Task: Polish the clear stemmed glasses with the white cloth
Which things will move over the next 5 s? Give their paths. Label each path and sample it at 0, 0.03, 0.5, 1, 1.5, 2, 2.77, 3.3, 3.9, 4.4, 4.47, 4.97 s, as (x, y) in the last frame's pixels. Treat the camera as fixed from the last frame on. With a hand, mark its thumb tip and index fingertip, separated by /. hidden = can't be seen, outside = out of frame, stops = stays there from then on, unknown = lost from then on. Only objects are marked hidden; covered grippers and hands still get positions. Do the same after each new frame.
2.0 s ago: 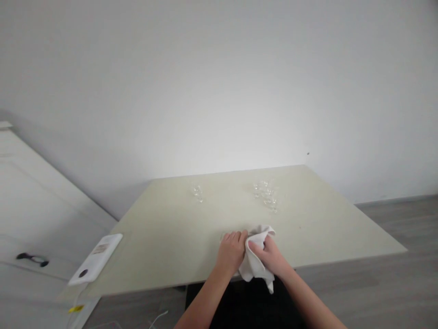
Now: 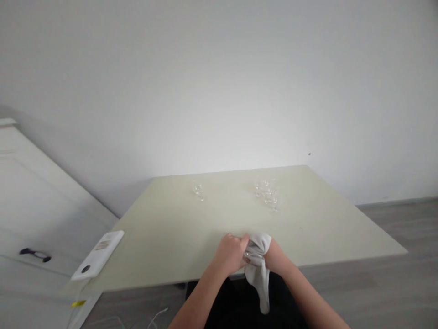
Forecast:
white cloth: (258, 263) (258, 262) (259, 262) (258, 252) (259, 275) (262, 281) (255, 276) (254, 275) (258, 253) stops
clear stemmed glass: (248, 250) (248, 250) (249, 251) (249, 231) (250, 235) (250, 240) (248, 239) (246, 236) (249, 229) (247, 214) (249, 210) (256, 195)
left hand: (247, 258)/(246, 245) (248, 258)/(246, 245) (251, 258)/(248, 246) (252, 238)/(250, 226) (248, 244)/(251, 227) (246, 249)/(253, 226) (249, 248)/(251, 226) (250, 245)/(246, 226) (254, 241)/(245, 214) (255, 222)/(245, 202) (256, 216)/(247, 198) (263, 202)/(252, 190)
right hand: (251, 253)/(247, 252) (251, 253)/(247, 252) (249, 258)/(248, 254) (248, 248)/(242, 240) (250, 255)/(250, 255) (252, 253)/(245, 253) (246, 257)/(243, 257) (245, 257)/(246, 261) (258, 235)/(251, 234) (262, 237)/(259, 234) (261, 238)/(259, 234) (257, 248)/(257, 238)

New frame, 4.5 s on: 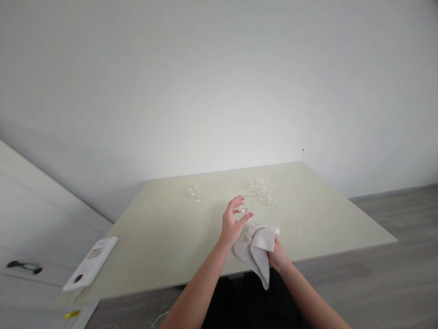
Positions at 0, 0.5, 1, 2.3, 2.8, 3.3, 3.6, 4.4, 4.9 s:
clear stemmed glass: (243, 209) (252, 194) (253, 189) stops
clear stemmed glass: (194, 193) (194, 193) (194, 193) (199, 191) (245, 232) (247, 231) (245, 246) (243, 237) (242, 235)
left hand: (251, 214)/(241, 197) (259, 199)/(248, 188) (261, 213)/(259, 205) (207, 193)/(200, 187) (243, 237)/(248, 230) (243, 238)/(245, 234) (242, 242)/(241, 238) (240, 242)/(243, 229) (238, 242)/(240, 235)
right hand: (258, 236)/(255, 232) (253, 246)/(254, 236) (253, 245)/(254, 233) (262, 246)/(259, 246) (250, 244)/(249, 233) unknown

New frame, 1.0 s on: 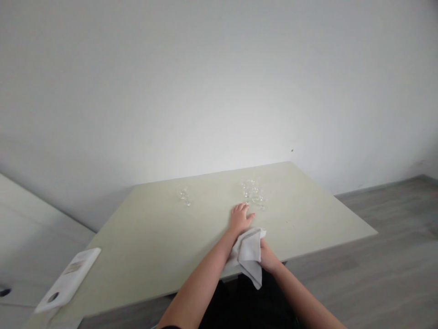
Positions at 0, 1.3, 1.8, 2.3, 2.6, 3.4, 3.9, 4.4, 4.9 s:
white cloth: (249, 253) (248, 248) (249, 253) (248, 251) (248, 250) (246, 250) (243, 246) stops
clear stemmed glass: (185, 196) (189, 195) (236, 235) (239, 234) (236, 249) (234, 240) (234, 238) (234, 239) (235, 245)
left hand: (253, 215)/(251, 207) (198, 197)/(191, 191) (235, 240)/(240, 232) (235, 241)/(237, 236) (234, 245)/(234, 240) (232, 245)/(235, 232) (230, 245)/(233, 238) unknown
right hand: (245, 248)/(246, 235) (254, 247)/(251, 248) (242, 246)/(240, 235) unknown

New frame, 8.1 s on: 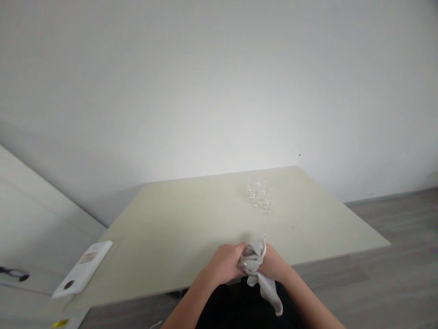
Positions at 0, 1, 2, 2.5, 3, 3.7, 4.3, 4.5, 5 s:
white cloth: (258, 269) (259, 272) (251, 264) (256, 284) (256, 281) (243, 278) (258, 263) (251, 264) (252, 267)
clear stemmed glass: (246, 262) (247, 260) (239, 239) (244, 243) (247, 240) (237, 243) (242, 245) (247, 246) (249, 245)
left hand: (248, 270)/(246, 258) (251, 273)/(249, 252) (247, 249)/(242, 230) (242, 253)/(248, 232) (244, 251)/(247, 229) (243, 252)/(244, 230) (253, 258)/(237, 228) (258, 264)/(246, 231) (259, 260)/(251, 229)
right hand: (246, 261)/(246, 264) (249, 261)/(246, 263) (246, 261)/(241, 252) (247, 262)/(241, 254) (247, 260)/(241, 257) (238, 267)/(235, 257) (251, 236)/(241, 243) (249, 242)/(242, 241) (249, 248)/(246, 240)

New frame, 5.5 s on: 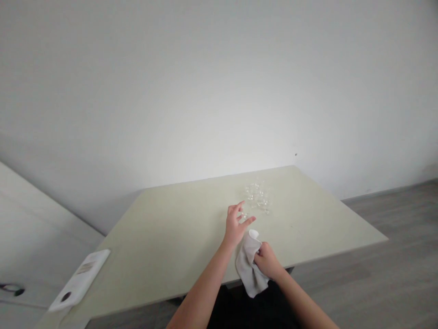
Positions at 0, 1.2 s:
clear stemmed glass: (244, 214) (254, 208)
left hand: (254, 218)/(245, 203) (241, 219)/(237, 223)

